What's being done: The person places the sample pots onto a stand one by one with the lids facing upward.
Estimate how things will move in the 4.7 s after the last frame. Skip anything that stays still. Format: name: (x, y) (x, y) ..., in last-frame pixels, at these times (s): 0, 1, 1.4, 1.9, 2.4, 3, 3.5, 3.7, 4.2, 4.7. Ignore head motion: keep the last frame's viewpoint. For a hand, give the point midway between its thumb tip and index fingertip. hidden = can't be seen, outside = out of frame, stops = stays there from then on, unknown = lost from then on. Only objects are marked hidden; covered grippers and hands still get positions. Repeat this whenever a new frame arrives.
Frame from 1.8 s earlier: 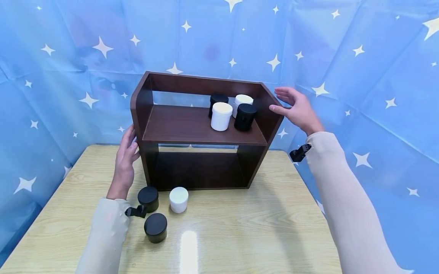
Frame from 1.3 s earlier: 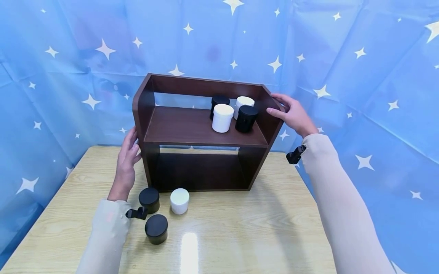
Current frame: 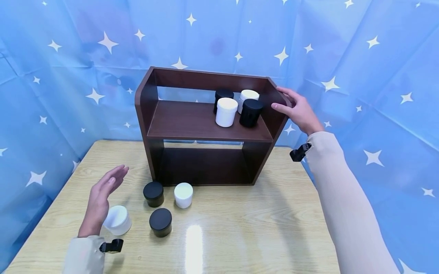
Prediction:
white sample pot: (117, 220) (117, 220) (116, 221) (119, 217) (127, 204) (150, 189) (161, 178) (163, 171) (168, 147) (175, 121)
left hand: (123, 171) (131, 212) (129, 215) (131, 211) (139, 198) (163, 184) (175, 174) (176, 165) (178, 140) (185, 113)

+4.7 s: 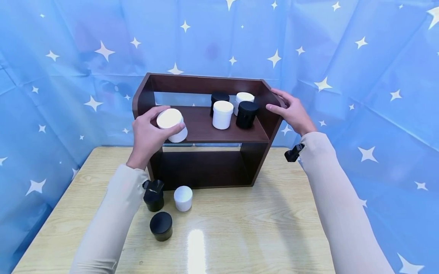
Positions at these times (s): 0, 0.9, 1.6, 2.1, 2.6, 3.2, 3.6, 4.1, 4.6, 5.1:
white sample pot: (172, 125) (173, 110) (171, 107) stops
left hand: (181, 116) (182, 99) (179, 96) (177, 95) (175, 96) (175, 99) (177, 107) (177, 139) (165, 173) (160, 188)

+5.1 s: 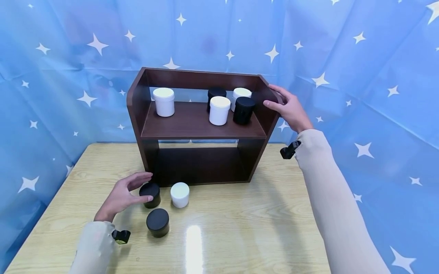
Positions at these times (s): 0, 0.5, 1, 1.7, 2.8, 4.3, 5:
black sample pot: (150, 195) (150, 195) (150, 194) (150, 195) (154, 161) (162, 113) (162, 114)
left hand: (157, 185) (159, 191) (160, 192) (161, 190) (167, 154) (168, 103) (168, 103)

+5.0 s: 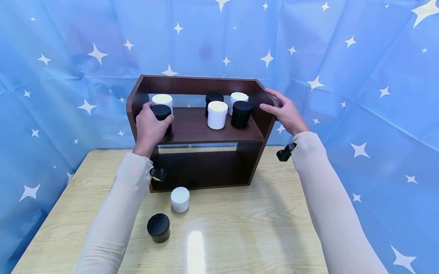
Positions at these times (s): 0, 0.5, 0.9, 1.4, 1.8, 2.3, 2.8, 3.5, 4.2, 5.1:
left hand: (166, 108) (166, 108) (164, 106) (171, 112) (184, 125) (194, 146) (197, 166) (189, 185) (170, 203) (175, 225)

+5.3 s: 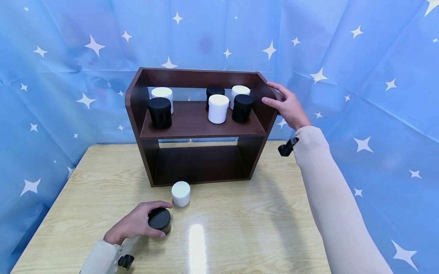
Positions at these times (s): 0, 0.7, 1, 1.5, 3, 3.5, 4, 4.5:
black sample pot: (160, 221) (160, 221) (160, 221) (160, 221) (160, 212) (161, 203) (163, 189) (168, 176)
left hand: (175, 222) (172, 221) (171, 221) (171, 221) (172, 210) (173, 200) (175, 185) (180, 172)

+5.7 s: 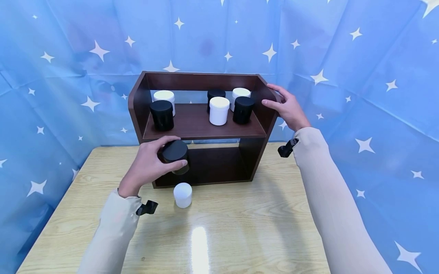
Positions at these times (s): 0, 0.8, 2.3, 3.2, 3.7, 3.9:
black sample pot: (176, 157) (185, 134) (195, 114) (194, 106) stops
left hand: (188, 150) (195, 126) (203, 104) (200, 96) stops

